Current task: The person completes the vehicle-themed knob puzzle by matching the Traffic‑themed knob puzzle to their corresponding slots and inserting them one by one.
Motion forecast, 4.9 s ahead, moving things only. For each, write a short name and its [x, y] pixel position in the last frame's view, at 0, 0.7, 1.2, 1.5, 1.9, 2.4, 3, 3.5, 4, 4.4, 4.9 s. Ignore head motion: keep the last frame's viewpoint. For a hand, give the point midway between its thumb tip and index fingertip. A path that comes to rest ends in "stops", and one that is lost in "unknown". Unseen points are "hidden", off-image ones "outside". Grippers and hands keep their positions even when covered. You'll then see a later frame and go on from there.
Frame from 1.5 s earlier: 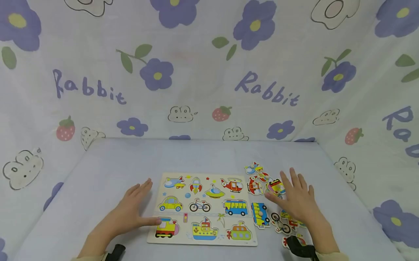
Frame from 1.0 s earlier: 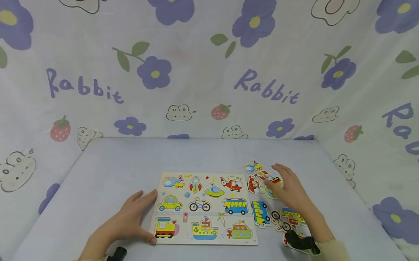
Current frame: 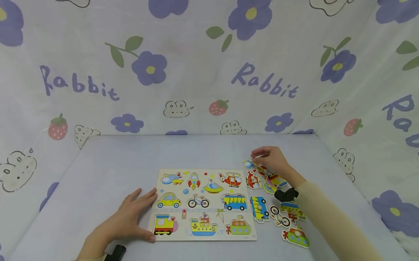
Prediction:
airplane puzzle piece: [252, 164] [252, 164] [251, 163] [252, 164] [252, 164] [252, 160] [231, 164] [200, 173] [183, 178] [179, 180] [169, 180]
right hand: [252, 155] [250, 156] [249, 156] [249, 156] [250, 156] [251, 153] [232, 156] [205, 165] [190, 168] [185, 170] [176, 172]

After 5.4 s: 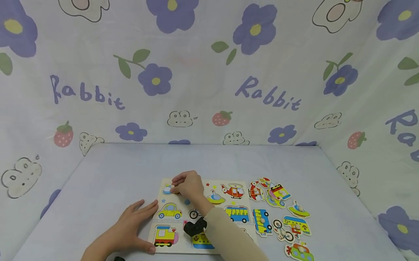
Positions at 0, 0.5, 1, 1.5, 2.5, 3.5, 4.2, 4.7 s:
right hand: [179, 181] [179, 181] [180, 180] [179, 180] [180, 181] [196, 174] [217, 179] [229, 187]

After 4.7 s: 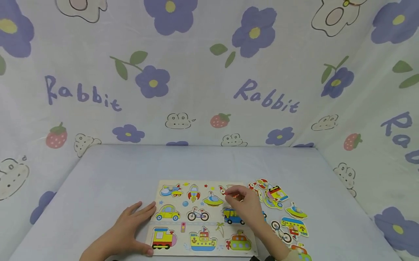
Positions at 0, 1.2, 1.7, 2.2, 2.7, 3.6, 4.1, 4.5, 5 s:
rocket puzzle piece: [263, 184] [263, 184] [263, 184] [264, 184] [262, 183] [257, 181] [255, 180] [254, 176] [252, 174]
right hand: [228, 189] [265, 175] [264, 178] [263, 177] [262, 175] [255, 172] [254, 169] [253, 166] [251, 164]

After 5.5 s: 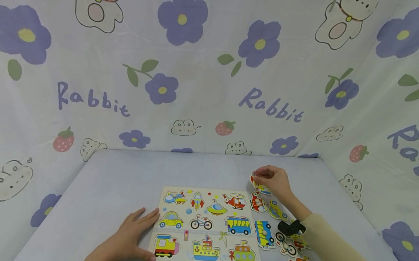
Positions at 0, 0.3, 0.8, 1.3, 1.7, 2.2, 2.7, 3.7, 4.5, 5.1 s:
rocket puzzle piece: [255, 182] [253, 182] [232, 187] [202, 199] [198, 203] stops
right hand: [254, 171] [252, 171] [233, 177] [206, 187] [202, 193] stops

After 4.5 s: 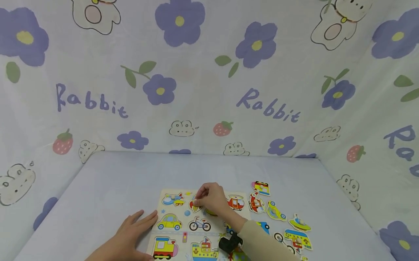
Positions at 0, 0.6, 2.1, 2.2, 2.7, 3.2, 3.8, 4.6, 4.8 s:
right hand: [200, 194] [200, 193] [209, 189] [218, 190] [274, 204] [287, 213] [292, 215] stops

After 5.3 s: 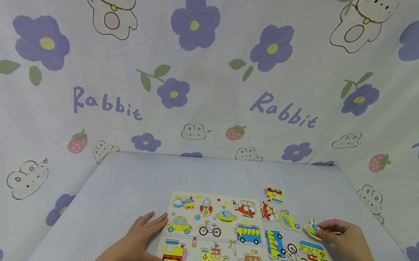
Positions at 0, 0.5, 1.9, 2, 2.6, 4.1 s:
flying saucer puzzle piece: [315, 230] [305, 223] [236, 208] [231, 207] [226, 217] [226, 216]
right hand: [308, 219] [300, 213] [238, 199] [235, 200] [228, 207] [229, 206]

